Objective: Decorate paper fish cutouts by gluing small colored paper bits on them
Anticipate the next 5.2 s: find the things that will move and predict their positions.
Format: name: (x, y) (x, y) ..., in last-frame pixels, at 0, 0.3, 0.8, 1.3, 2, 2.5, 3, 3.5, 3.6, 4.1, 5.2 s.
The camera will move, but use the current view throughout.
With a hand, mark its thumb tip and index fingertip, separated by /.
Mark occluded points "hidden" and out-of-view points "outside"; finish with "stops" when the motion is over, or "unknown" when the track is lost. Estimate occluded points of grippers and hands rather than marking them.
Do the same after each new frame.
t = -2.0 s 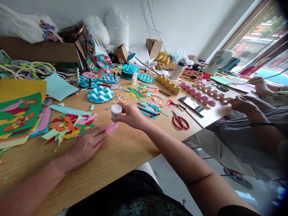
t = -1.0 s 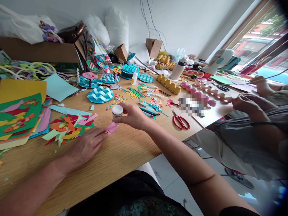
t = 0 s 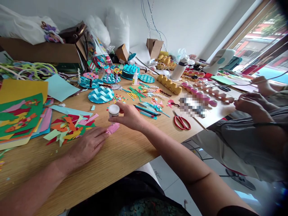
right hand: (108, 120)/(111, 113) (110, 120)/(114, 114) (112, 119)/(116, 114) (111, 119)/(116, 115) (112, 120)/(116, 115) (113, 121)/(116, 115) (114, 122)/(117, 116) (113, 122)/(116, 116) (112, 121)/(115, 115) (112, 119)/(115, 113) (104, 123)/(106, 116)

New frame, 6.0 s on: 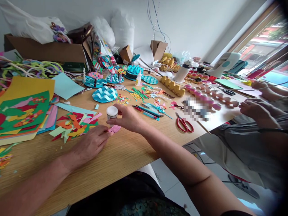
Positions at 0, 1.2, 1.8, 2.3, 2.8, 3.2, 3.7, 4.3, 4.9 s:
small white glue bottle: (112, 115) (117, 118) (118, 112) (114, 114) (112, 116) (112, 115) (117, 112) (115, 112) (113, 117)
right hand: (108, 122)/(111, 116) (112, 125)/(116, 119) (113, 120)/(117, 114) (109, 121)/(113, 115) (108, 124)/(112, 118) (108, 123)/(111, 117) (112, 120)/(115, 113) (110, 120)/(114, 114) (109, 125)/(113, 119)

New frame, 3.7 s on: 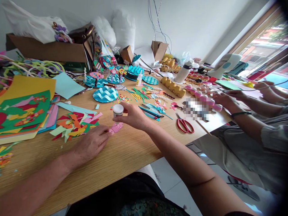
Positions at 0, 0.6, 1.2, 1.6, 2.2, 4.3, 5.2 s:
small white glue bottle: (118, 112) (116, 112) (113, 117) (118, 117) (134, 110) (131, 77) (131, 78)
left hand: (106, 137)/(113, 135) (107, 138)/(113, 136) (107, 137)/(114, 135) (107, 137)/(115, 134) (107, 138)/(115, 133) (105, 111)/(110, 113) (111, 110)/(112, 111)
right hand: (112, 120)/(115, 113) (111, 120)/(114, 114) (109, 125)/(113, 119) (113, 124)/(117, 118) (138, 104)/(138, 106) (128, 85)/(131, 82) (134, 108)/(133, 109)

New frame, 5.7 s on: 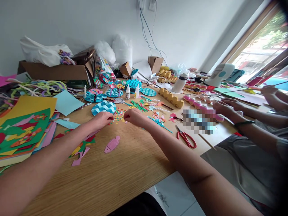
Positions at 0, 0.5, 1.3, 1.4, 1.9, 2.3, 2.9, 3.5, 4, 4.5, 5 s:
tiny green paper bit: hidden hidden (116, 117) (117, 117) (116, 121) (115, 122) (113, 125) (109, 140) hidden hidden hidden
left hand: (112, 120)/(114, 122) (110, 121)/(112, 123) (115, 117)/(116, 117) (118, 117)/(117, 118) (118, 122)/(117, 122) (117, 124)/(117, 124) (115, 128)/(114, 128) (101, 152)/(107, 153) (101, 155)/(108, 152) stops
right hand: (127, 119)/(125, 121) (119, 119)/(118, 120) (118, 117)/(118, 118) (117, 117)/(118, 118) (117, 121)/(118, 122) (116, 124)/(117, 124) (115, 126)/(115, 128) (113, 139)/(112, 142) (111, 143)/(110, 145) stops

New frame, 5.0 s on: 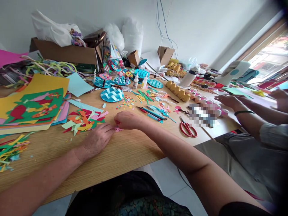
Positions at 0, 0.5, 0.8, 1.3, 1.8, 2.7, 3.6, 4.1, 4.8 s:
right hand: (118, 125)/(118, 125) (121, 122)/(119, 124) (120, 125)/(117, 128) (120, 124)/(117, 126) (129, 108)/(126, 109) (127, 108)/(124, 108) (126, 108)/(124, 109) (127, 108)/(125, 109) (123, 116)/(126, 113)

